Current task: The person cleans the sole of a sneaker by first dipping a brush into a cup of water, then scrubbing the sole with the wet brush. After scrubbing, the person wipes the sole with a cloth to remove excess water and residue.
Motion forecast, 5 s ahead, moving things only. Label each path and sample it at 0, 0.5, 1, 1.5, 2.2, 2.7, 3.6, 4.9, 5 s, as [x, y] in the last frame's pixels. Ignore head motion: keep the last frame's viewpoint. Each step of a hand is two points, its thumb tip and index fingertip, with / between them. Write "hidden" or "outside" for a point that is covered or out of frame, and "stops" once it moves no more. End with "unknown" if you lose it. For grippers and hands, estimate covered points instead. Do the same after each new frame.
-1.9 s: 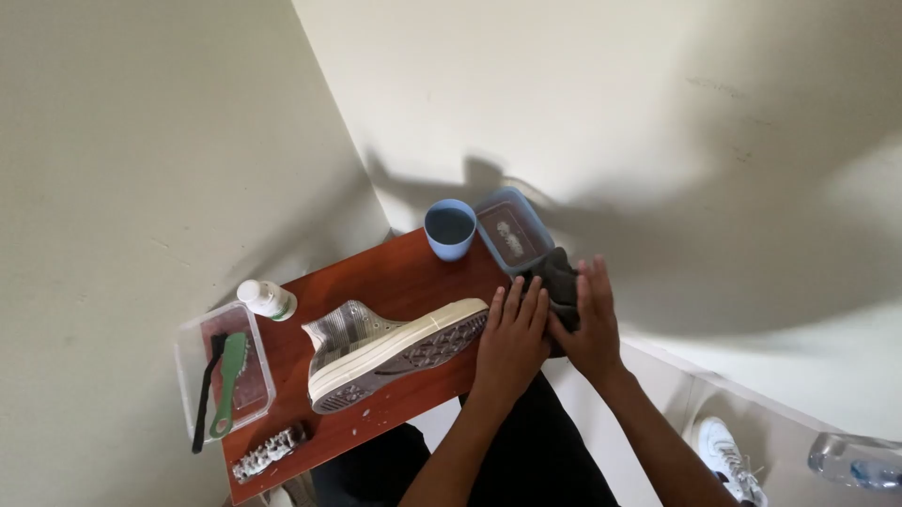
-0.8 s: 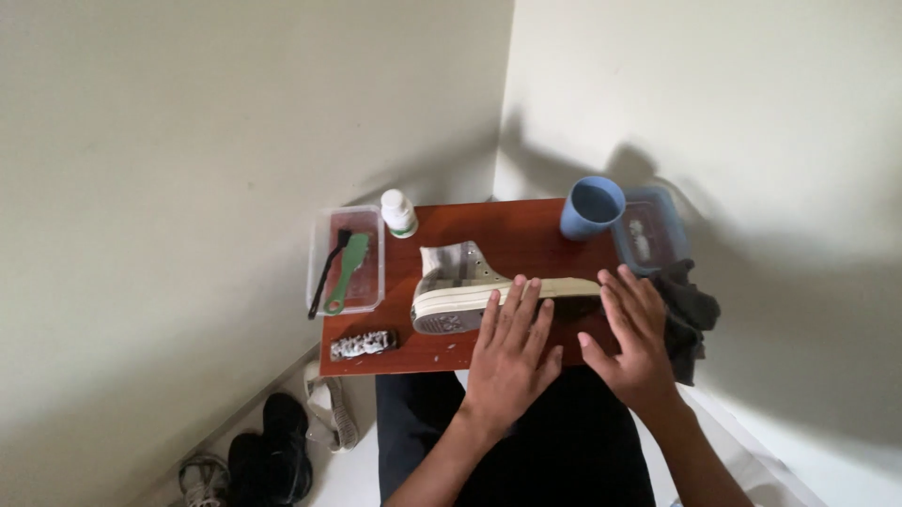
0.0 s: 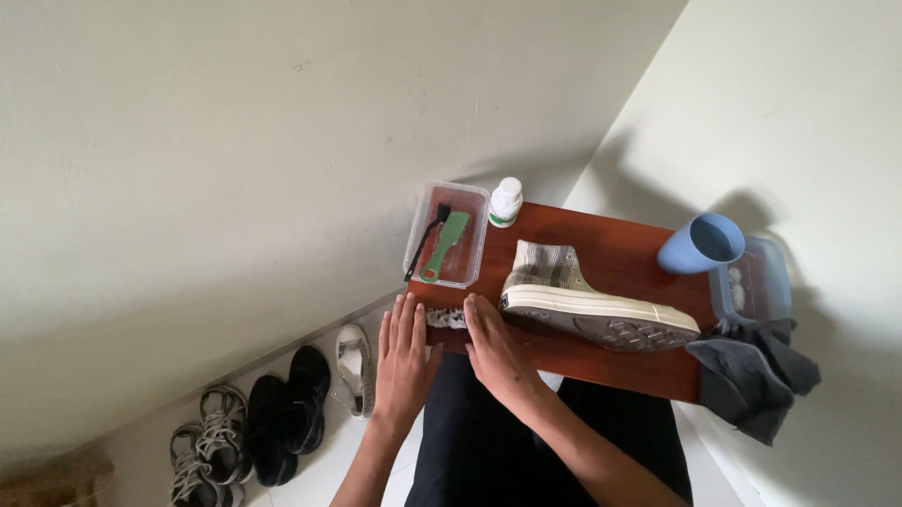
blue plastic cup: [702, 244] [702, 244] [702, 244] [709, 237] [699, 215] [551, 195] [477, 216] [472, 205] [475, 202]
left hand: [434, 341]/[421, 304] [543, 329]/[528, 290] [700, 259]/[701, 217] [716, 266]/[709, 206] [719, 239]/[684, 177] [577, 215]/[530, 163] [424, 233]/[417, 208] [414, 234]/[414, 210] [417, 235]/[414, 210]
right hand: [469, 343]/[465, 301] [539, 321]/[565, 270] [696, 265]/[773, 223] [697, 264]/[744, 218] [661, 248]/[731, 187] [531, 235]/[561, 165] [466, 252]/[479, 188] [460, 240]/[474, 178] [459, 235]/[479, 171]

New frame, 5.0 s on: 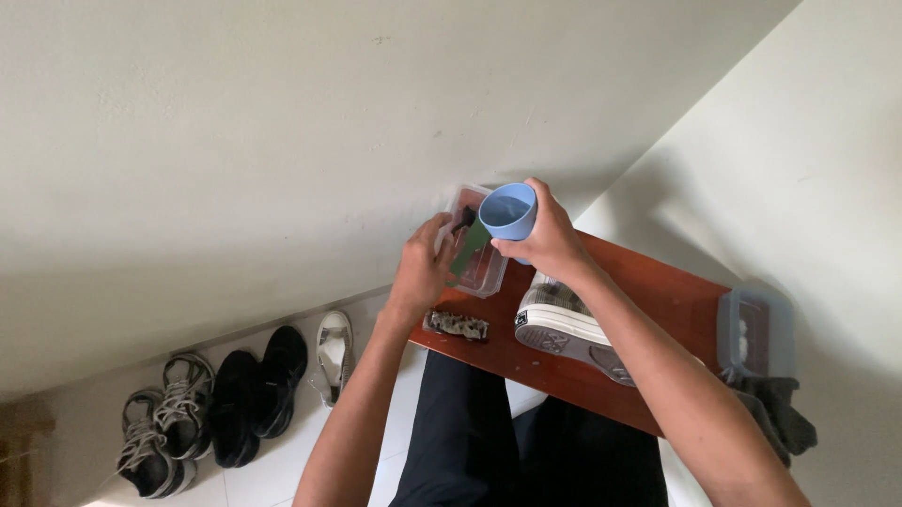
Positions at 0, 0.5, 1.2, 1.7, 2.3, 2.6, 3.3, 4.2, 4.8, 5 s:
blue plastic cup: [509, 214] [538, 217] [667, 239] [697, 269] [699, 277] stops
dark brown scrub brush: [457, 325] [457, 325] [457, 325] [457, 325] [457, 325] [457, 325] [465, 332] [475, 308] [489, 262] [481, 271]
left hand: [453, 239]/[453, 213] [491, 233]/[494, 201] [641, 239]/[644, 208] [744, 274]/[710, 248] [736, 281]/[712, 256] [724, 289]/[703, 251] [464, 356]/[469, 331] [469, 343]/[454, 317] [461, 270]/[443, 262] [471, 262]/[446, 258]
right hand: [493, 245]/[522, 184] [512, 248]/[559, 185] [642, 260]/[708, 216] [675, 284]/[731, 257] [679, 294]/[735, 263] [699, 301]/[773, 256] [488, 355]/[486, 326] [488, 334]/[496, 298] [489, 236]/[507, 224] [479, 240]/[498, 224]

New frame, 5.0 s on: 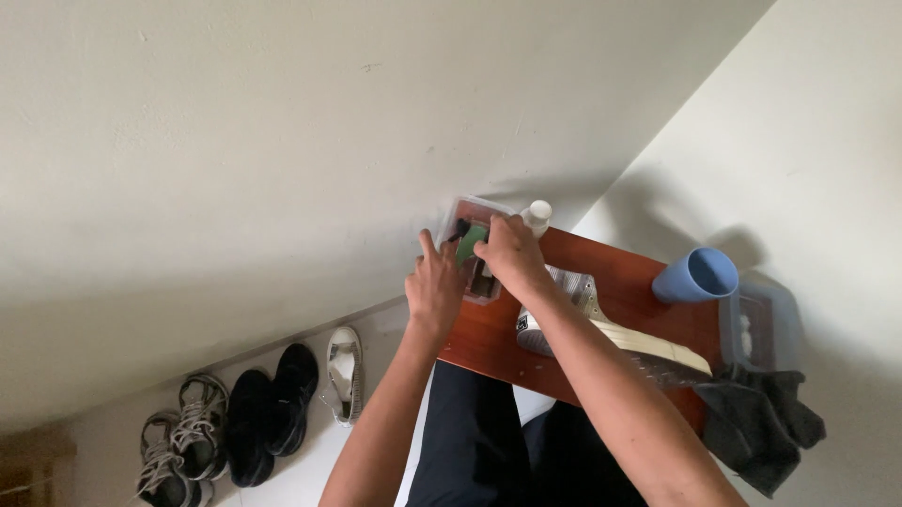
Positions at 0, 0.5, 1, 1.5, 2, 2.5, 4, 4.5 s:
dark brown scrub brush: [482, 275] [481, 273] [475, 268] [477, 273] [477, 276] [468, 265] [468, 266] [481, 253]
left hand: [470, 266]/[446, 263] [462, 276]/[450, 258] [455, 275]/[450, 258] [454, 276]/[452, 258] [455, 276]/[454, 262] [454, 274]/[454, 265] [449, 264]/[446, 253] [444, 254]/[443, 242]
right hand: [478, 244]/[495, 227] [495, 261]/[494, 255] [489, 260]/[486, 242] [491, 263]/[481, 254] [496, 278]/[481, 270] [500, 256]/[482, 252] [484, 252]/[492, 259] [498, 258]/[493, 241]

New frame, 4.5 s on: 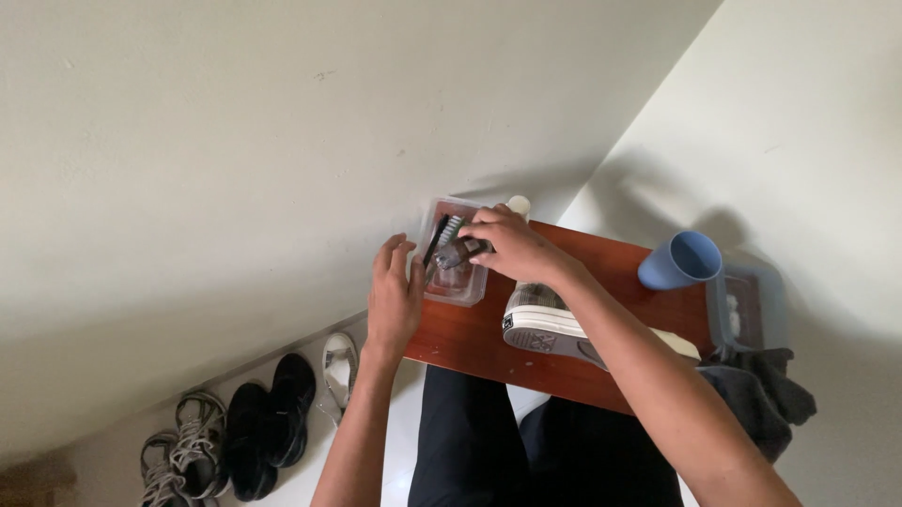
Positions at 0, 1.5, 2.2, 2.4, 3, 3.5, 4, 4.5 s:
dark brown scrub brush: [461, 251] [475, 236] [706, 240] [806, 273] [743, 298] [740, 296] [774, 295] [813, 298]
left hand: [416, 258]/[414, 245] [458, 246]/[446, 225] [661, 267]/[657, 219] [748, 299]/[755, 250] [719, 346]/[740, 334] [703, 355]/[733, 340] [737, 359]/[744, 340] [736, 340]/[745, 315]
right hand: [471, 258]/[466, 240] [479, 253]/[485, 247] [703, 269]/[714, 245] [810, 285]/[823, 273] [730, 302]/[755, 315] [736, 299]/[756, 308] [786, 294]/[788, 293] [808, 312]/[802, 303]

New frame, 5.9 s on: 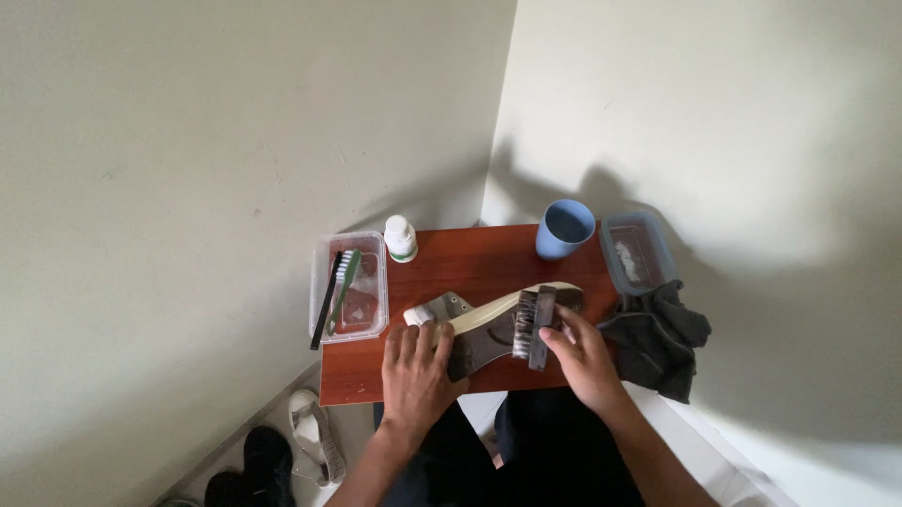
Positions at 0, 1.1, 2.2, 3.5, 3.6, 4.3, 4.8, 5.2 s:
dark brown scrub brush: [534, 327] [480, 340] [468, 307] [487, 341] [474, 321] [468, 306] [468, 309] [472, 316]
right hand: [543, 328]/[535, 309] [484, 355]/[486, 314] [467, 318]/[473, 282] [488, 357]/[491, 316] [472, 332]/[479, 295] [468, 321]/[471, 282] [468, 323]/[471, 285] [472, 328]/[475, 290]

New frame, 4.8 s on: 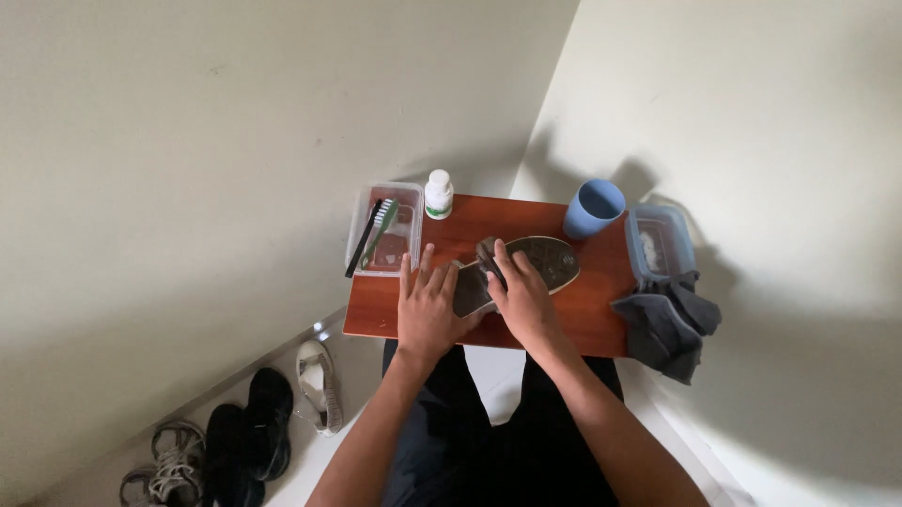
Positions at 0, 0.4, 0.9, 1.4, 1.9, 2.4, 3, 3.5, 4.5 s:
dark brown scrub brush: [490, 263] [493, 270] [493, 268] [495, 269] [491, 270] [484, 269] [489, 286] [482, 271] [486, 262]
right hand: [489, 276]/[496, 241] [492, 280]/[499, 247] [504, 282]/[494, 253] [495, 282]/[502, 250] [490, 282]/[500, 249] [482, 282]/[489, 247] [490, 296]/[495, 262] [481, 284]/[486, 250] [484, 274]/[492, 243]

